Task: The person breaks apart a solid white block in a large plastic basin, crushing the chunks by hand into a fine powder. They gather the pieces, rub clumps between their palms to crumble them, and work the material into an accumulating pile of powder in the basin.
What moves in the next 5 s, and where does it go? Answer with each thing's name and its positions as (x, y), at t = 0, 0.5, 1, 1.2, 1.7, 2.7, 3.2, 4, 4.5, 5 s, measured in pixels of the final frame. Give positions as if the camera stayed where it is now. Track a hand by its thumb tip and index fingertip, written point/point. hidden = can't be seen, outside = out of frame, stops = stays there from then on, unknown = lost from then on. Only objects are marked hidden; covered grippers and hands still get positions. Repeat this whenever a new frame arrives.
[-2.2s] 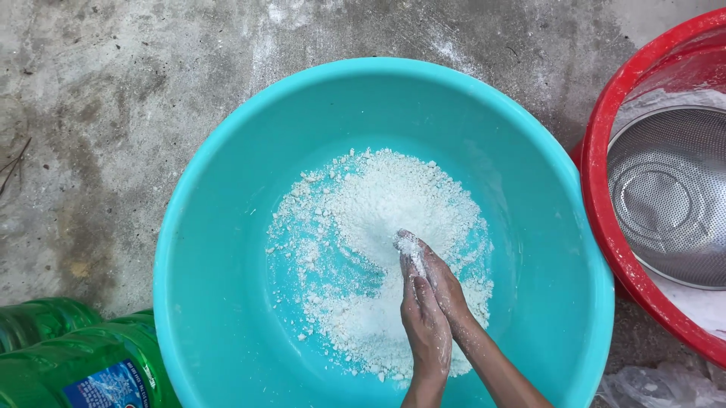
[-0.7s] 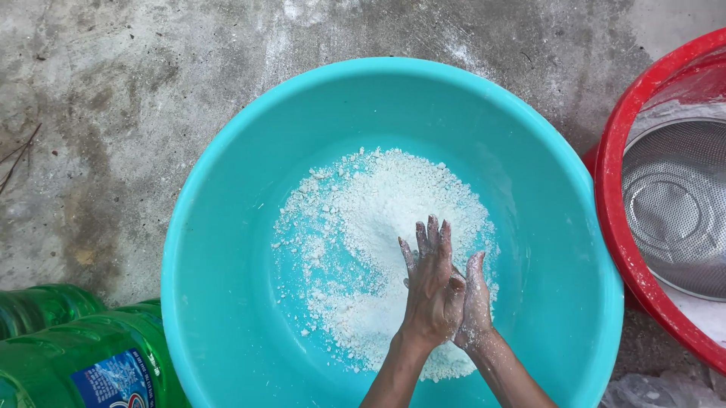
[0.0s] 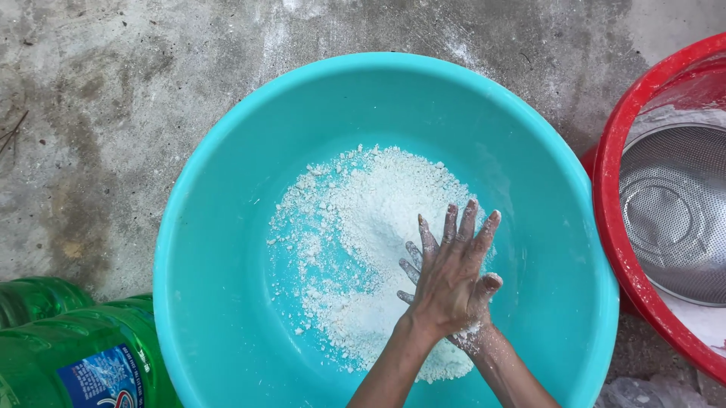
left hand: (498, 288)/(493, 214) (371, 240)/(353, 222) (397, 266)/(404, 262) (411, 277)/(412, 255) (443, 273)/(430, 229) (455, 275)/(435, 219) (393, 269)/(374, 257) (421, 279)/(419, 255) (503, 301)/(475, 246) (439, 246)/(414, 220)
right hand: (498, 264)/(453, 230) (454, 249)/(466, 224) (427, 258)/(418, 267) (425, 264)/(414, 247) (474, 258)/(433, 252) (476, 232)/(428, 220) (438, 280)/(460, 262) (447, 257)/(417, 243) (486, 268)/(466, 245) (472, 254)/(426, 244)

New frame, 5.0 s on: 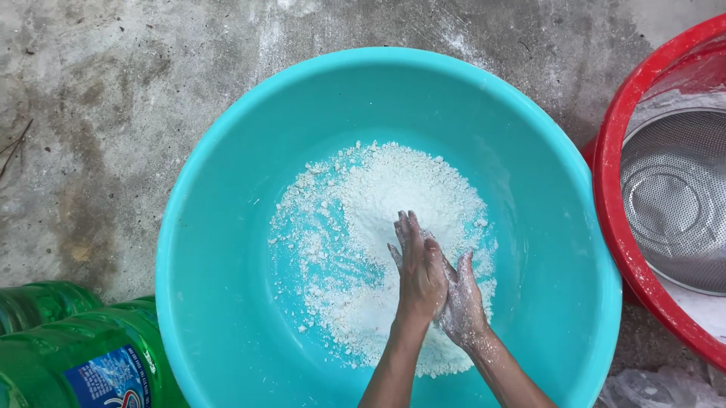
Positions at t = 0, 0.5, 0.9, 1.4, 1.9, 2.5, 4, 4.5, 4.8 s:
left hand: (434, 240)/(409, 214) (468, 269)/(444, 216) (461, 245)/(439, 195) (347, 238)/(325, 232) (410, 271)/(400, 270) (397, 253)/(395, 241) (467, 270)/(441, 219) (470, 267)/(456, 203) (494, 299)/(480, 229)
right hand: (468, 246)/(423, 238) (475, 243)/(422, 238) (481, 241)/(431, 229) (458, 228)/(429, 216) (415, 269)/(433, 272) (432, 262)/(410, 252) (468, 245)/(430, 228) (448, 260)/(431, 234) (471, 268)/(468, 228)

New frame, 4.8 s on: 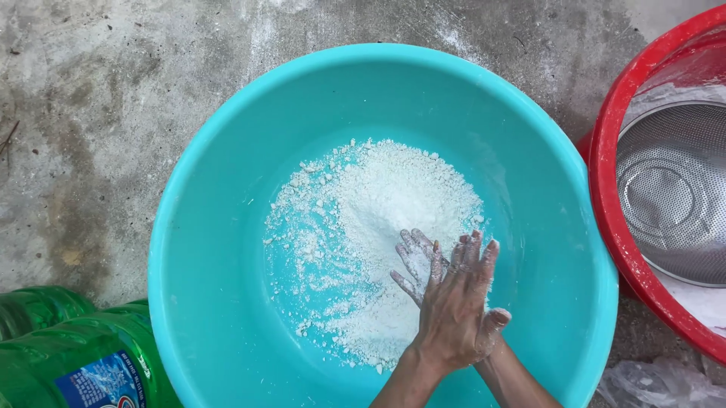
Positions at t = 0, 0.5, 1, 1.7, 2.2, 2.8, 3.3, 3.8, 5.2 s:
crumbly white powder: (397, 245) (402, 241) (399, 246) (402, 250) (410, 257) (418, 257) (407, 250) stops
left hand: (499, 303)/(485, 233) (510, 315)/(502, 249) (494, 275)/(489, 219) (459, 244)/(453, 204) (375, 279)/(354, 277) (422, 268)/(427, 255) (457, 281)/(439, 243) (478, 294)/(455, 247) (490, 310)/(480, 241)
right hand: (477, 273)/(474, 234) (498, 268)/(470, 232) (484, 248)/(447, 223) (479, 238)/(429, 233) (455, 270)/(475, 255) (450, 247)/(435, 248) (465, 251)/(429, 248) (469, 249)/(440, 250) (489, 252)/(447, 235)

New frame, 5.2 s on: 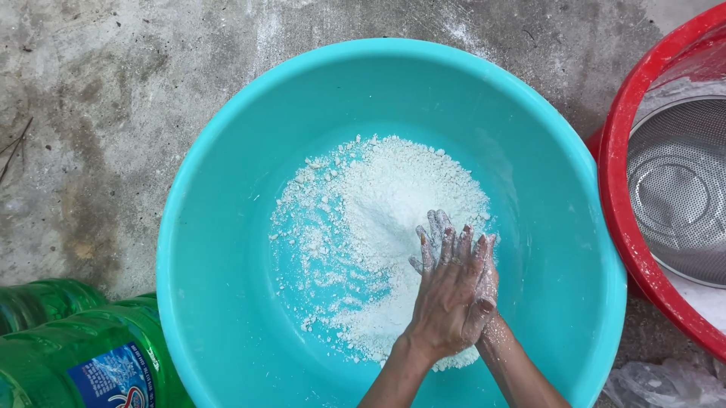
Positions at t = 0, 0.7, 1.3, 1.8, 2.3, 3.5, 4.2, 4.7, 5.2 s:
crumbly white powder: (404, 240) (400, 245) (415, 267) (410, 249) (409, 250) (410, 242) stops
left hand: (490, 303)/(481, 235) (432, 252)/(416, 219) (426, 297)/(406, 292) (397, 239)/(406, 224) (433, 235)/(415, 212) (467, 274)/(436, 231) (487, 300)/(461, 237) (483, 302)/(481, 245) (495, 308)/(475, 238)
right hand: (489, 245)/(447, 228) (478, 218)/(448, 209) (426, 289)/(455, 293) (425, 265)/(415, 246) (460, 251)/(426, 244) (476, 253)/(430, 242) (496, 252)/(445, 230) (484, 269)/(457, 271) (491, 261)/(454, 236)

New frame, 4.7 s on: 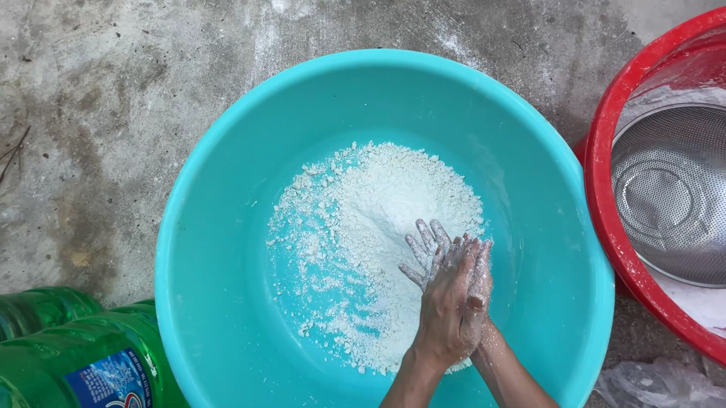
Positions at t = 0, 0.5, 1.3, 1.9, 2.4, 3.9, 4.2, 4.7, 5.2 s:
crumbly white powder: (399, 246) (399, 245) (404, 249) (408, 259) (405, 245) (402, 245) (404, 250) (404, 244) (401, 255)
left hand: (473, 298)/(471, 244) (484, 304)/(465, 238) (383, 217)/(369, 195) (416, 270)/(414, 268) (410, 245)/(406, 231) (465, 295)/(440, 240) (446, 276)/(429, 229) (489, 293)/(464, 230) (365, 268)/(349, 253)
right hand: (477, 269)/(450, 271) (483, 260)/(447, 237) (455, 214)/(456, 196) (428, 266)/(423, 278) (437, 265)/(417, 248) (473, 258)/(427, 241) (476, 258)/(433, 242) (496, 244)/(447, 222) (431, 273)/(447, 255)

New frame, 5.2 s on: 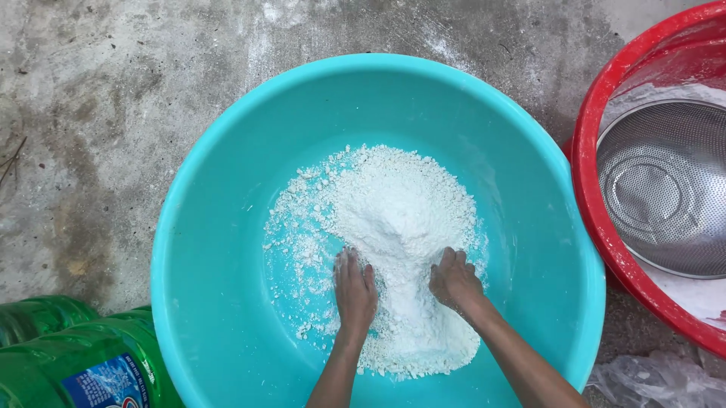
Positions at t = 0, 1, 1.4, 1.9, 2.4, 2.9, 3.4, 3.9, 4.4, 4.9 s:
crumbly white powder: (403, 254) (403, 246) (401, 240) (397, 241) (394, 238) (394, 240) (393, 241) (395, 239) (403, 249) (408, 258)
left hand: (367, 267)/(350, 252) (400, 232)/(391, 214) (424, 241)/(409, 215) (450, 228)/(428, 190) (453, 236)/(439, 194) (450, 248)/(431, 196) (472, 270)/(452, 210) (497, 294)/(491, 230) (379, 253)/(359, 233) (409, 271)/(409, 268)
right hand: (433, 271)/(449, 253) (446, 256)/(409, 243) (462, 248)/(418, 237) (462, 247)/(434, 237) (459, 240)/(425, 228) (463, 247)/(426, 244) (480, 244)/(440, 227) (494, 243)/(452, 220) (451, 208)/(469, 190) (419, 263)/(417, 280)

